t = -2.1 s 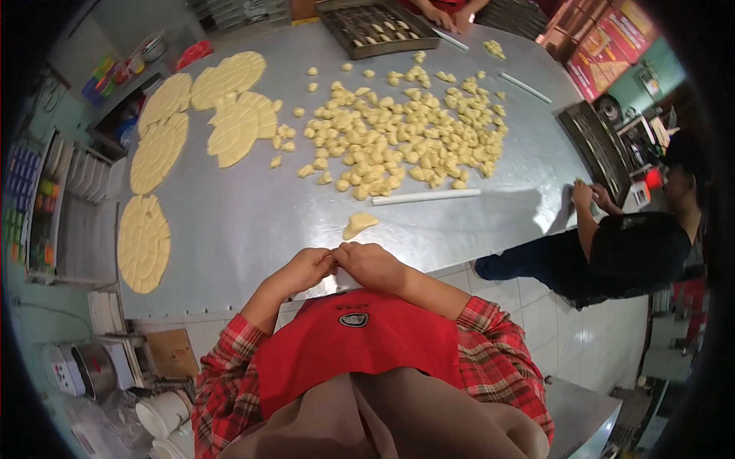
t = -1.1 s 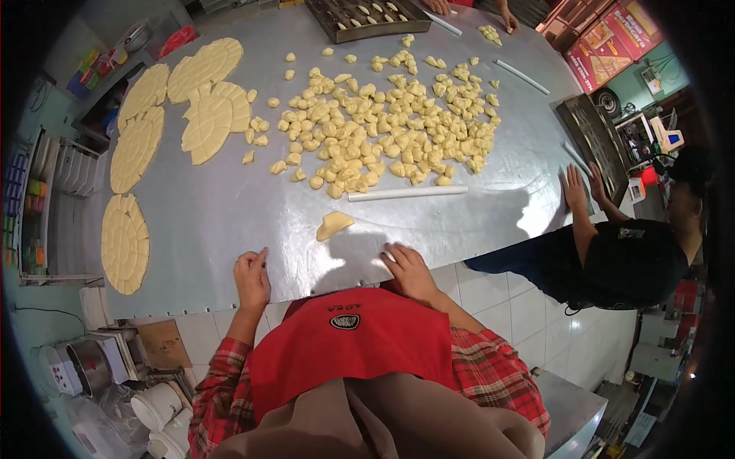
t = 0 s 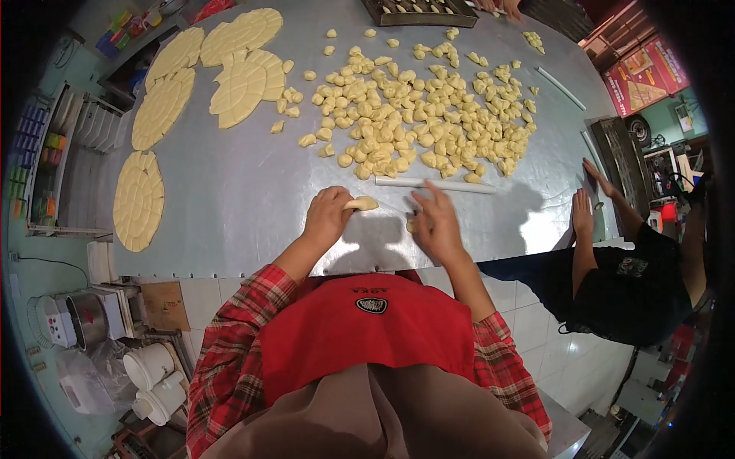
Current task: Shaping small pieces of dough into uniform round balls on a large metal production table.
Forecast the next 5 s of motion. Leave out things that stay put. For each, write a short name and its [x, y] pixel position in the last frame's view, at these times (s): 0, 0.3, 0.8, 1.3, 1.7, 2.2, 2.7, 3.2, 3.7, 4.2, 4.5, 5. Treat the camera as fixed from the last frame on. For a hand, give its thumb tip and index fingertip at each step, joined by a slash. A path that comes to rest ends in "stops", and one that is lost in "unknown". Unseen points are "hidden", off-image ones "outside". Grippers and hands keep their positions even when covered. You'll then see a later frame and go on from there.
wedge-shaped dough piece: [362, 203] [327, 216] [273, 236] [281, 235] [286, 234] [363, 215] [367, 231] [371, 246] [302, 220] [304, 222] [306, 223] [305, 228]
left hand: [352, 216]/[352, 198] [356, 228]/[364, 225] [280, 239]/[275, 222] [306, 232]/[305, 209] [291, 237]/[289, 222] [358, 218]/[365, 205] [373, 246]/[378, 247] [374, 248]/[374, 248] [302, 217]/[308, 206] [303, 225]/[311, 212] [311, 220]/[307, 209] [305, 231]/[306, 219]
right hand: [418, 216]/[411, 196] [360, 236]/[351, 213] [383, 253]/[376, 237] [358, 243]/[352, 222] [393, 258]/[386, 246] [408, 220]/[408, 197] [377, 259]/[374, 243] [383, 262]/[382, 249] [423, 237]/[420, 230] [368, 254]/[360, 236] [352, 246]/[340, 226] [395, 260]/[385, 250]

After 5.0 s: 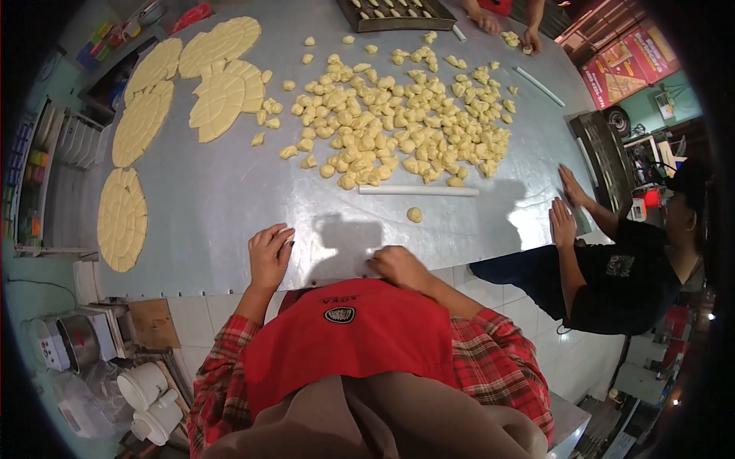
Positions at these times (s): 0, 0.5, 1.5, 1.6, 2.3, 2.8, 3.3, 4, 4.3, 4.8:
wedge-shaped dough piece: [289, 239] [254, 216] stops
left hand: [290, 242]/[291, 231] [293, 240]/[285, 215] [233, 129]/[219, 123] [229, 131]/[217, 125] [192, 241]/[195, 237] [228, 255]/[236, 265] [230, 239]/[231, 218] [305, 228]/[312, 219] [315, 242]/[318, 235] [320, 243]/[326, 236]
right hand: [382, 266]/[371, 257] [399, 221]/[401, 217] [308, 223]/[298, 203] [308, 229]/[298, 210] [364, 197]/[365, 187] [225, 269]/[217, 249] [316, 264]/[310, 235] [332, 217]/[325, 200] [502, 147]/[504, 132] [524, 134]/[527, 125]

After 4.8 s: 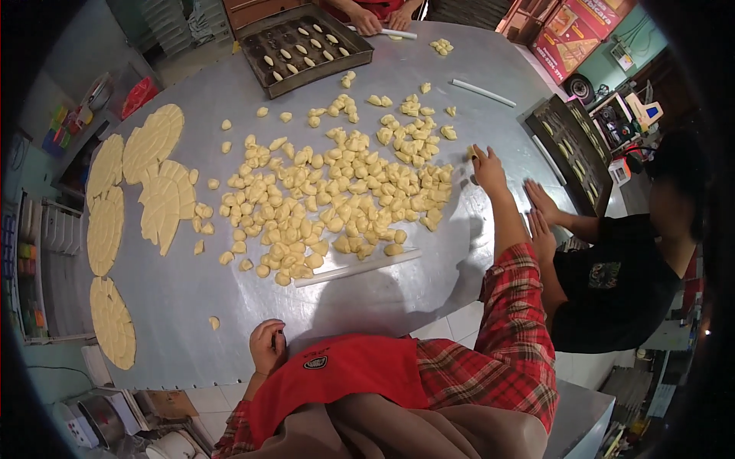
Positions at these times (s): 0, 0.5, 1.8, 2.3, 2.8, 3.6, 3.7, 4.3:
right hand: [470, 159]/[471, 148] [468, 148]/[469, 143] [448, 194]/[445, 182] [373, 162]/[369, 150] [381, 159]/[378, 146] [396, 192]/[399, 185] [395, 203]/[398, 194] [423, 208]/[423, 196]

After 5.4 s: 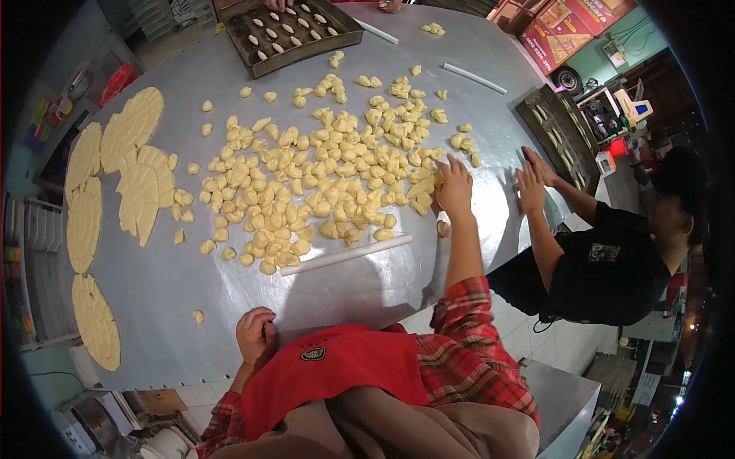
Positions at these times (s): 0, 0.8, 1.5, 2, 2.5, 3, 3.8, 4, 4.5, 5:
irregular dough lump: hidden hidden [419, 200] [442, 184] [347, 248] [364, 259] [391, 276] stops
yellow dough piece: hidden hidden hidden hidden [437, 200] [409, 243] hidden hidden hidden hidden
left hand: [269, 324]/[271, 319] [268, 325]/[271, 319] [269, 325]/[272, 319] [274, 319]/[274, 308] [352, 244]/[356, 237] [348, 256]/[351, 242] [386, 283]/[396, 269] [362, 273]/[369, 259] [207, 315]/[198, 301] [208, 322]/[197, 309]
right hand: [441, 183]/[441, 168] [434, 162]/[440, 161] [429, 183]/[437, 183] [455, 172]/[450, 162] [435, 197]/[431, 185] [415, 240]/[406, 229] [405, 203]/[406, 193] [402, 208]/[400, 200] [383, 186]/[386, 182] [377, 103]/[378, 98]

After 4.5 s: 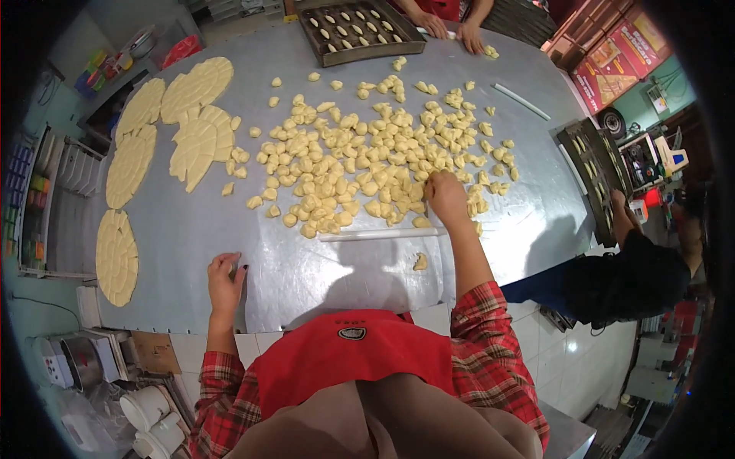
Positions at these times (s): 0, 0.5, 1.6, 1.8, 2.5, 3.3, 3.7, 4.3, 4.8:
left hand: [236, 267]/[231, 250] [234, 274]/[228, 260] [234, 278]/[229, 264] [235, 277]/[229, 262] [231, 273]/[227, 261] [231, 272]/[228, 260] [236, 272]/[231, 261] [244, 277]/[243, 264] [243, 277]/[242, 264]
right hand: [429, 180]/[433, 177] [434, 108]/[435, 104] [407, 107]/[406, 97] [385, 127]/[382, 121] [372, 112]/[368, 102] [367, 99]/[369, 86] [330, 195]/[326, 186] [354, 183]/[360, 180] [429, 188]/[437, 188]

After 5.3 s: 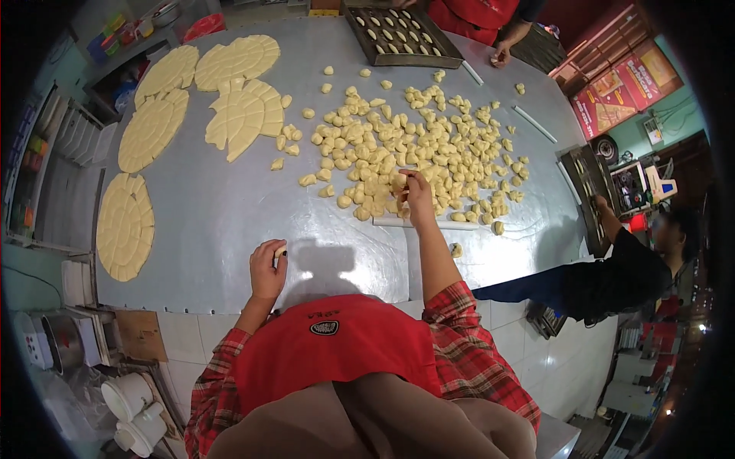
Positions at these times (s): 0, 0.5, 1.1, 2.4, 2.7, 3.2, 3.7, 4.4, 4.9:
yellow dough ball: [399, 181] [429, 173] hidden hidden hidden hidden hidden hidden hidden
left hand: [283, 256]/[284, 243] [279, 254]/[280, 242] [275, 252]/[276, 239] [276, 255]/[273, 240] [277, 252]/[275, 238] [283, 247]/[280, 234] [279, 254]/[276, 239] [276, 249]/[276, 236] [253, 200]/[250, 193]
right hand: [404, 175]/[396, 175] [433, 177]/[436, 171] [473, 189]/[476, 184] [376, 157]/[376, 147] [400, 113]/[396, 100] [398, 89]/[399, 85] [329, 131]/[325, 125] [328, 205]/[320, 195] [335, 160]/[338, 160]

